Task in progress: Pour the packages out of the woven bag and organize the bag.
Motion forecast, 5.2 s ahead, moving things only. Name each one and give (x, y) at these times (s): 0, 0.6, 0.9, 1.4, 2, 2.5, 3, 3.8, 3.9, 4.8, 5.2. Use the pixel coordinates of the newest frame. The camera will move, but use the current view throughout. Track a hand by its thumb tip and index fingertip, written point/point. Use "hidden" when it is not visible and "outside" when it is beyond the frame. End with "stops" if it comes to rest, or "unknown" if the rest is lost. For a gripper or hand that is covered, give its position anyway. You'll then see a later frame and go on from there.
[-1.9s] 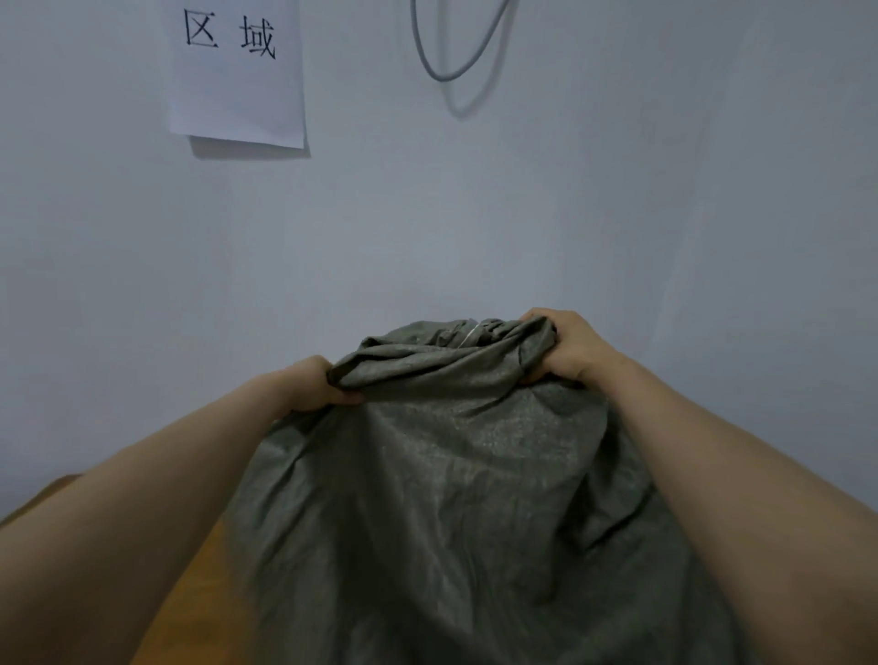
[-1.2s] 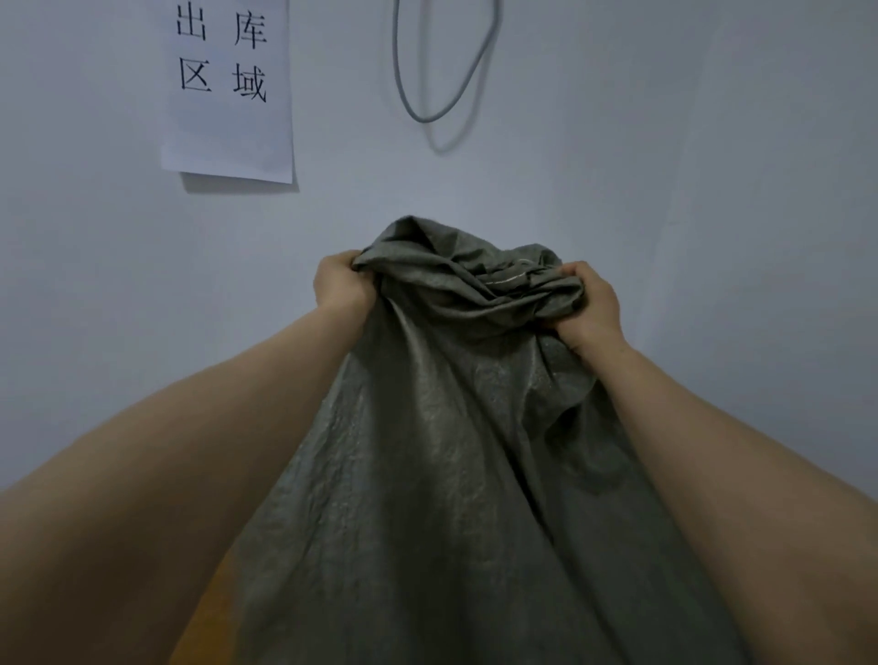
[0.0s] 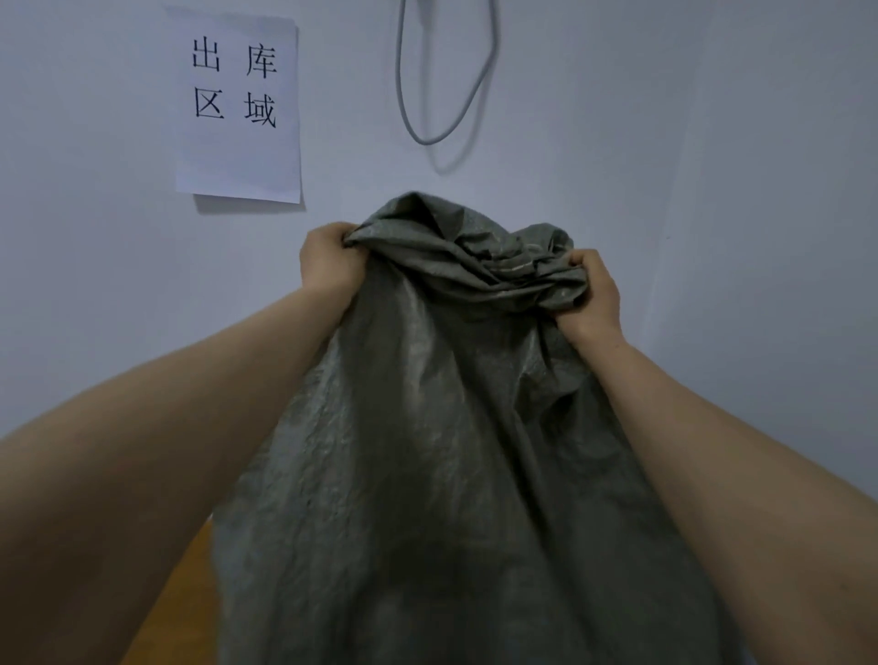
green woven bag: (460, 446) (475, 524) (481, 532) (473, 540) (461, 571) (440, 570) (456, 515) (458, 562) (450, 562) (435, 571) (438, 512)
left hand: (357, 245)/(370, 242) (522, 448)/(444, 318) (528, 439)/(473, 324) (476, 410)/(462, 399) (481, 433)/(457, 361) (387, 477)/(359, 431) (354, 332)/(366, 338) (394, 420)/(356, 381) (398, 444)/(354, 380) (401, 401)/(367, 394) (387, 309)/(360, 314)
right hand: (548, 281)/(555, 269) (509, 369)/(533, 334) (515, 408)/(498, 386) (499, 483)/(493, 337) (484, 431)/(496, 396) (499, 447)/(512, 424) (529, 335)/(544, 311) (528, 443)/(537, 424) (521, 469)/(527, 455) (512, 509)/(507, 477) (512, 393)/(521, 375)

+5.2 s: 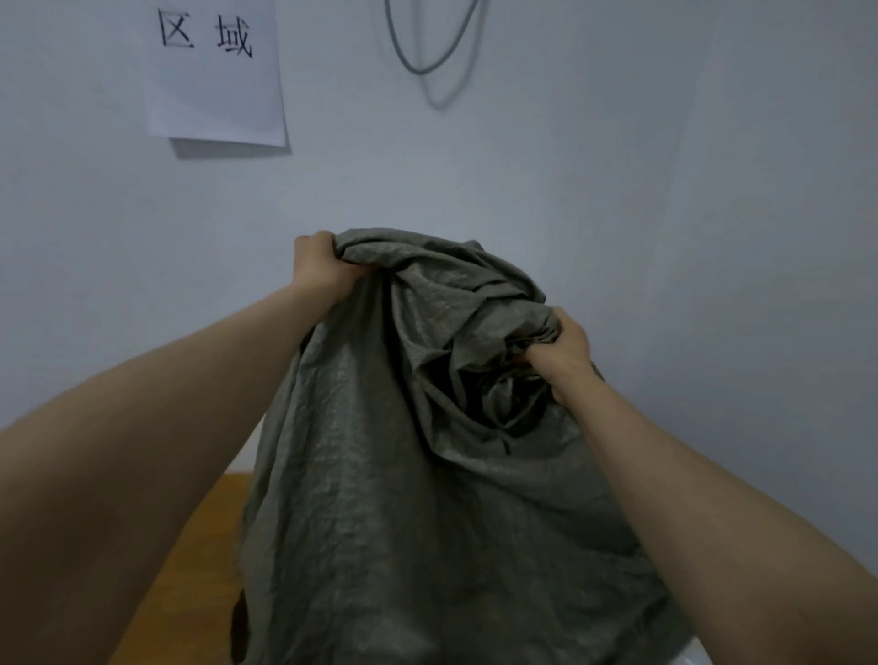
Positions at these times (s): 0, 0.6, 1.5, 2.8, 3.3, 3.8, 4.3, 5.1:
green woven bag: (439, 459) (427, 446) (370, 512) (352, 479) (381, 435) (394, 364) (397, 429) (439, 402)
left hand: (382, 255)/(353, 262) (327, 230)/(319, 239) (329, 365)/(300, 363) (255, 441)/(233, 406) (227, 293)/(211, 295) (217, 230)/(201, 220) (246, 301)/(227, 287) (278, 283)/(292, 295)
right hand: (513, 341)/(523, 323) (518, 302)/(531, 281) (484, 404)/(491, 361) (434, 308)/(424, 292) (497, 262)/(497, 239) (526, 187)/(533, 162) (521, 260)/(527, 233) (564, 245)/(590, 222)

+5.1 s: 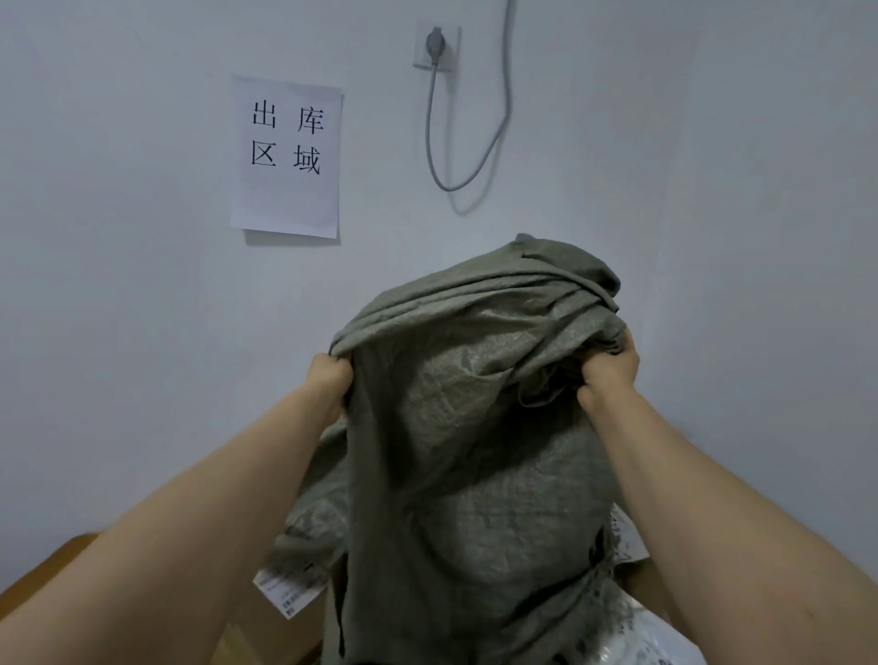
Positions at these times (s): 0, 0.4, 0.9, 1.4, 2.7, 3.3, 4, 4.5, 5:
green woven bag: (473, 452) (483, 395) (466, 450) (477, 389) (460, 502) (440, 505) (434, 486) (429, 437) (397, 469)
left hand: (346, 351)/(352, 360) (356, 271)/(361, 282) (354, 338)/(352, 348) (350, 306)/(331, 292) (506, 399)/(436, 310) (465, 408)/(482, 348) (444, 431)/(404, 301) (493, 356)/(402, 307) (460, 398)/(421, 337)
right hand: (572, 330)/(592, 313) (594, 273)/(601, 262) (574, 337)/(592, 319) (588, 276)/(593, 263) (487, 389)/(473, 373) (500, 436)/(487, 307) (487, 384)/(497, 341) (470, 361)/(501, 325) (502, 395)/(520, 342)

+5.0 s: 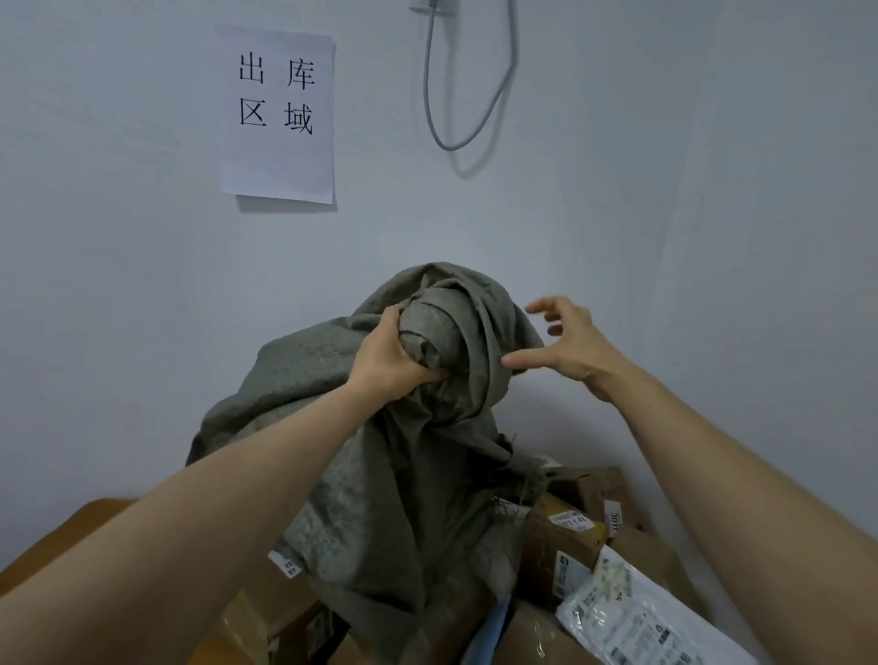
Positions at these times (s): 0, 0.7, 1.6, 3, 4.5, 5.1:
green woven bag: (391, 439) (390, 416) (436, 387) (390, 348) (381, 387) (413, 380)
left hand: (456, 367)/(416, 304) (453, 431)/(447, 290) (478, 353)/(433, 335) (445, 432)/(433, 360) (435, 381)/(391, 337) (433, 341)/(432, 344)
right hand: (499, 363)/(520, 308) (489, 388)/(492, 360) (451, 373)/(467, 355) (441, 430)/(439, 369) (411, 393)/(417, 317) (466, 375)/(489, 331)

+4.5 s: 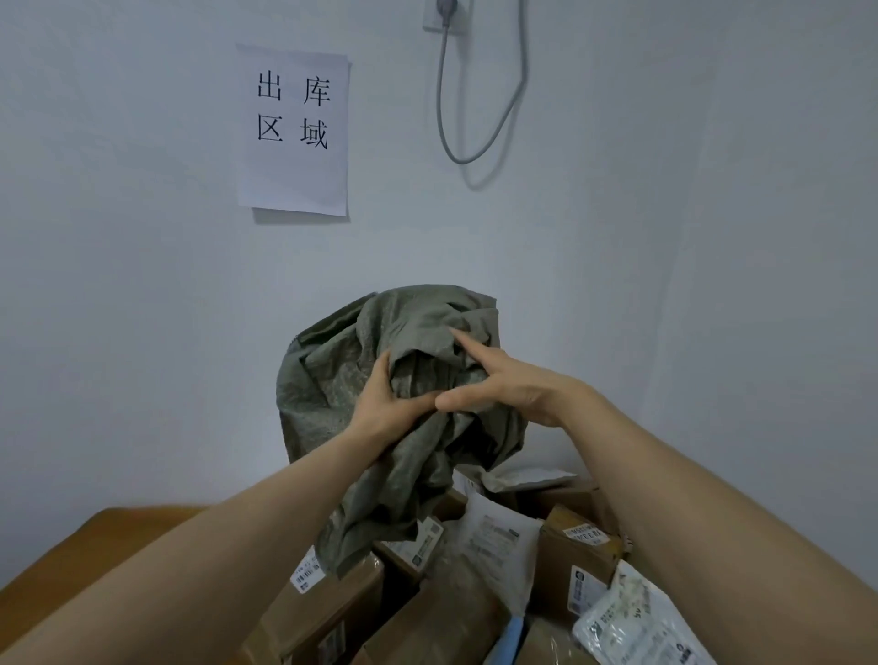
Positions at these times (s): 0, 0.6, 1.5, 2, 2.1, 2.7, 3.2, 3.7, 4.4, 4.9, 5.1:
green woven bag: (398, 398) (428, 390) (451, 385) (380, 400) (358, 405) (197, 430) (161, 479) (178, 498) (164, 516) (172, 538) (169, 541)
left hand: (451, 391)/(406, 347) (449, 352)/(448, 355) (426, 399)/(370, 345) (355, 423)/(318, 360) (336, 421)/(297, 364) (140, 435)/(116, 420) (68, 465)/(72, 469) (108, 475)/(90, 479) (134, 515)/(147, 455) (134, 537)/(149, 480) (136, 535)/(150, 485)
right hand: (429, 404)/(433, 328) (481, 386)/(504, 342) (488, 370)/(501, 365) (407, 391)/(376, 399) (386, 382)/(358, 390) (174, 411)/(205, 394) (116, 445)/(156, 428) (135, 455)/(191, 444) (145, 455)/(163, 444) (150, 491)/(161, 476) (154, 499)/(166, 484)

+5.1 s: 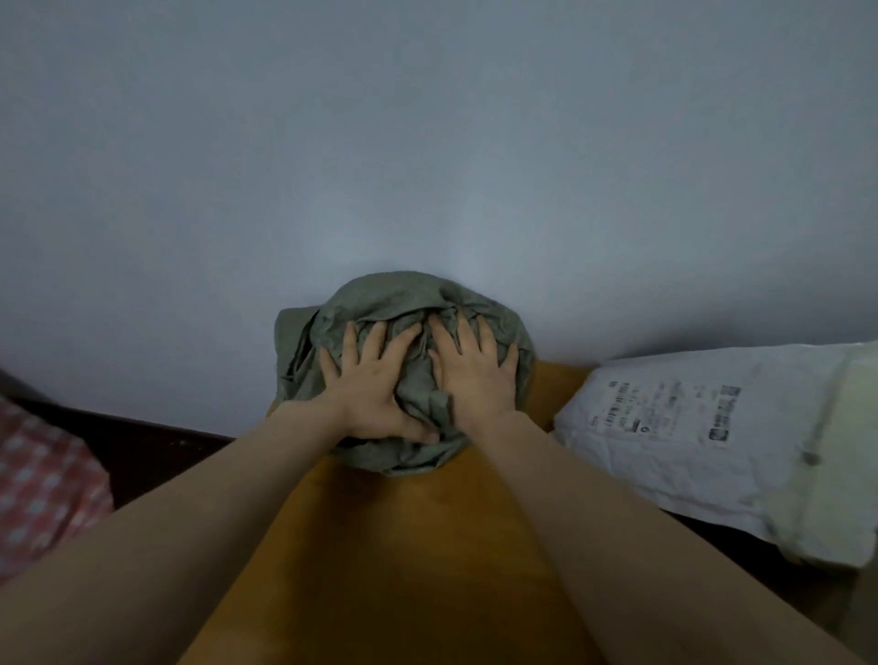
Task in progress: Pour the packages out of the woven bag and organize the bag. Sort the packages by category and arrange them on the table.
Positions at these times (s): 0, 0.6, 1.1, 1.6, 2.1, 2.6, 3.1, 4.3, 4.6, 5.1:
green woven bag: (405, 367) (396, 373) (392, 367) (398, 359) (363, 334) stops
left hand: (442, 437)/(414, 322) (419, 413)/(431, 293) (423, 417)/(430, 294) (437, 430)/(471, 266) (709, 495)/(696, 348) outside outside outside unknown
right hand: (429, 350)/(431, 316) (416, 380)/(438, 313) (419, 377)/(443, 317) (453, 347)/(510, 275) outside outside outside outside outside outside

